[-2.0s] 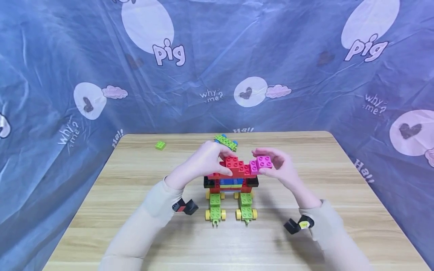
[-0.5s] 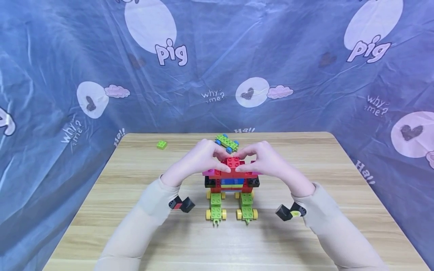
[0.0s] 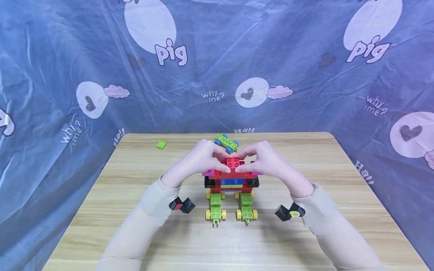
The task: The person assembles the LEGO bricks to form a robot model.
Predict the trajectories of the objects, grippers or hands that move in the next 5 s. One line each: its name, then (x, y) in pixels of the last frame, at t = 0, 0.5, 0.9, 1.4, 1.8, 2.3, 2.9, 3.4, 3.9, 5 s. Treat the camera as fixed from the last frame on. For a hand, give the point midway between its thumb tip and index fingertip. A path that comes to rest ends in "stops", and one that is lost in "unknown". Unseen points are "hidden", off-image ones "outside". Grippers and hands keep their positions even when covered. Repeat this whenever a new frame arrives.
left hand: (236, 165) (236, 165) (235, 165) (234, 164) (217, 146) (170, 121) (159, 140) (162, 146) (165, 146) (166, 148)

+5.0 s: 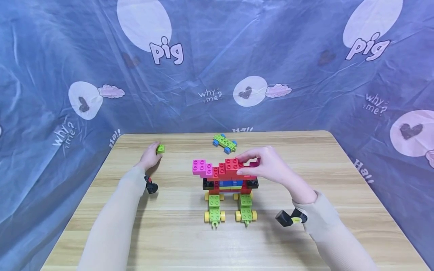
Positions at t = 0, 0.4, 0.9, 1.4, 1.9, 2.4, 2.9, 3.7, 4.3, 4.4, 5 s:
small green square brick: (160, 149) (161, 150) (167, 146) (187, 131) (209, 137) (226, 154) (232, 160) stops
left hand: (163, 149) (164, 151) (170, 146) (192, 131) (215, 138) (233, 154) (239, 162) (237, 160) stops

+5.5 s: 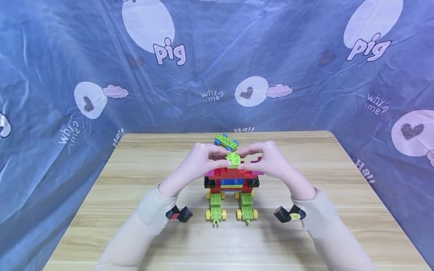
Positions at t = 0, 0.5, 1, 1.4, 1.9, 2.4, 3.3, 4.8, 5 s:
right hand: (242, 162) (242, 161) (242, 161) (242, 161) (260, 142) (262, 133) (242, 143) (241, 149) (243, 150)

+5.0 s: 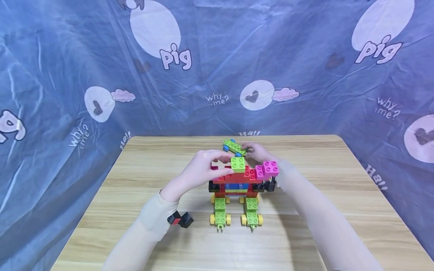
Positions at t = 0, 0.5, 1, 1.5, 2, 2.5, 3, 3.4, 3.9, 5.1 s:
green car base with blue wheels: (235, 148) (236, 148) (236, 149) (238, 150) (243, 152) (242, 151) (242, 151) (243, 151) (250, 143) (240, 135)
left hand: (238, 166) (238, 165) (238, 166) (238, 166) (237, 166) (237, 166) (237, 166) (237, 166) (237, 165) (233, 158)
right hand: (248, 153) (246, 150) (243, 153) (248, 156) (251, 156) (248, 151) (248, 153) (250, 153) (257, 145) (250, 133)

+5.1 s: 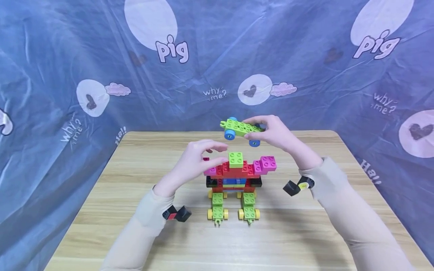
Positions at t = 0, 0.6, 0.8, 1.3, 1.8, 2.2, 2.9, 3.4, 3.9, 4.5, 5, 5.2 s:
green car base with blue wheels: (242, 129) (239, 144) (239, 147) (236, 153) stops
left hand: (232, 154) (222, 144) (225, 145) (233, 148) (236, 151) stops
right hand: (249, 128) (243, 144) (242, 148) (241, 153) stops

